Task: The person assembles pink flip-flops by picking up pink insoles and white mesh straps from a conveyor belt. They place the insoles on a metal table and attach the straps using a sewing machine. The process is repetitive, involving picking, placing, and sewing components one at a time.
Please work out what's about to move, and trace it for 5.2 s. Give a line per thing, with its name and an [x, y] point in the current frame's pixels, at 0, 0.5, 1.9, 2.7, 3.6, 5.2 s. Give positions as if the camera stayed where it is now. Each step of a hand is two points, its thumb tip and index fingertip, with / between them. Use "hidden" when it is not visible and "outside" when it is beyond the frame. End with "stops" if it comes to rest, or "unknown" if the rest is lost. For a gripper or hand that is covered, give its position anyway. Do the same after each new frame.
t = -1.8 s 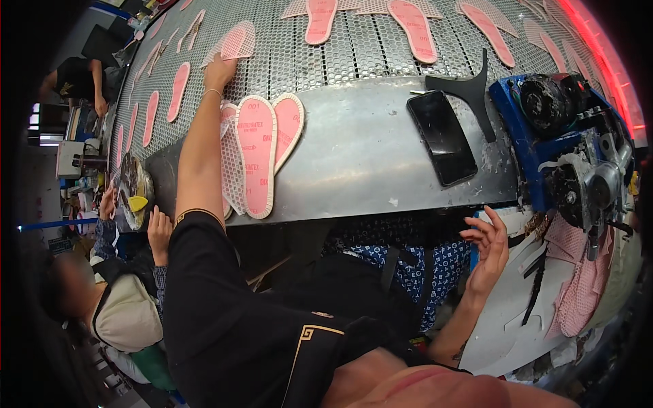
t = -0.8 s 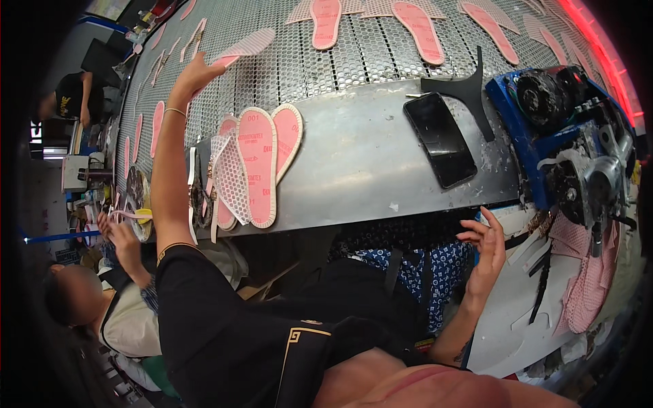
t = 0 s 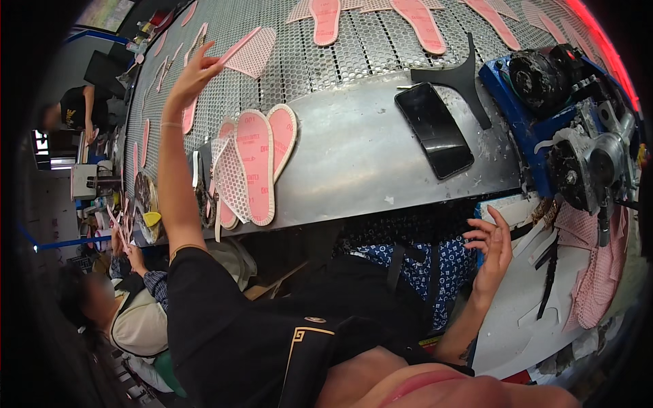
pink mesh shoe upper: [253, 52] [263, 43] [280, 30] stops
pink insole: [233, 50] [253, 38] [296, 47] stops
pink mesh shoe upper: hidden hidden [571, 215] [552, 292] [534, 199] [432, 210]
left hand: [228, 63]/[218, 44] [259, 45]/[230, 40] [428, 177]/[440, 170] [525, 268]/[530, 263] [494, 179]/[498, 190] [414, 215]/[427, 196]
right hand: [500, 229]/[490, 209] [499, 244]/[496, 221] [564, 225]/[575, 214] [561, 309]/[572, 292] [562, 225]/[564, 212] [522, 257]/[490, 211]

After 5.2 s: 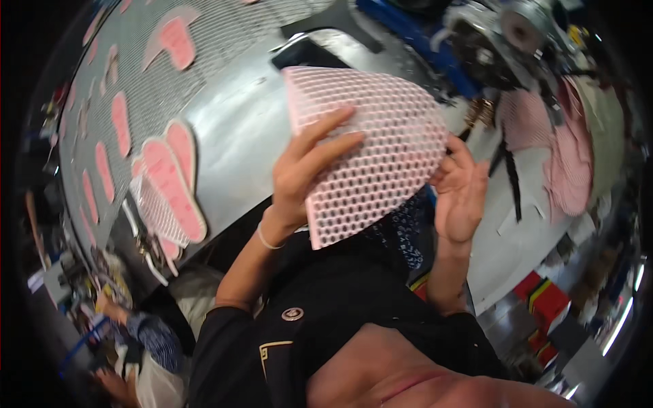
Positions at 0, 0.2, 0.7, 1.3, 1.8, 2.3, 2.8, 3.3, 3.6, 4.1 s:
pink mesh shoe upper: [365, 146] [324, 120] [92, 94] [119, 102] [125, 91] [128, 84] stops
pink insole: [120, 123] [120, 123] [120, 123] [122, 110] [130, 106] [145, 86] [152, 81] stops
pink mesh shoe upper: [524, 120] [524, 120] [524, 120] [524, 120] [524, 120] [524, 120] [524, 120] [512, 117] [524, 123] [495, 172]
left hand: [350, 163]/[355, 135] [310, 150]/[320, 120] [101, 100]/[85, 90] [136, 111]/[118, 118] [135, 106]/[121, 103] [144, 90]/[126, 100] [224, 80]/[206, 36] [410, 184]/[438, 167] [425, 194]/[449, 180] [471, 196]/[481, 184]
right hand: [495, 164]/[437, 127] [469, 156]/[415, 126] [432, 143]/[392, 131] [420, 138]/[390, 127] [410, 149]/[397, 134] [417, 170]/[408, 150] [523, 155]/[537, 141] [513, 137]/[519, 127] [530, 137]/[536, 135] [508, 204]/[534, 183]

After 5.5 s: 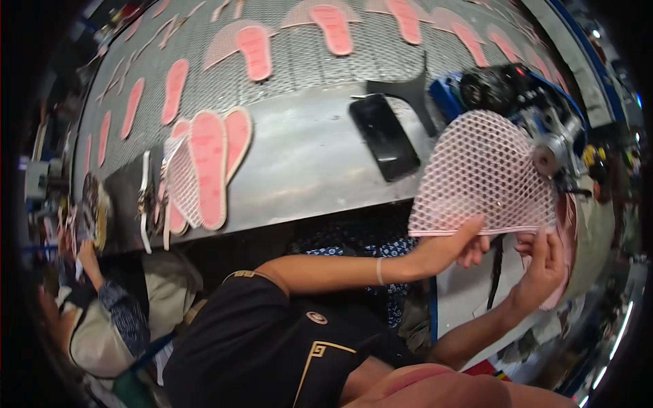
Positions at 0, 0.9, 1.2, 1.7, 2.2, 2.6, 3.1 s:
pink mesh shoe upper: [484, 175] [370, 93] [289, 80] [179, 40] [199, 66] stops
pink insole: [174, 91] [174, 91] [186, 77] [137, 109] [176, 97] stops
left hand: [480, 217]/[482, 250] [203, 72]/[200, 69] [196, 90]/[172, 79] [148, 110]/[121, 119] [185, 86]/[159, 86] [301, 133]/[306, 135] [361, 276]/[363, 268]
right hand: [541, 235]/[542, 228] [384, 111]/[375, 93] [297, 67]/[285, 60] [169, 66]/[180, 57] [342, 45]/outside [469, 220]/[466, 206] [341, 247]/[337, 239]

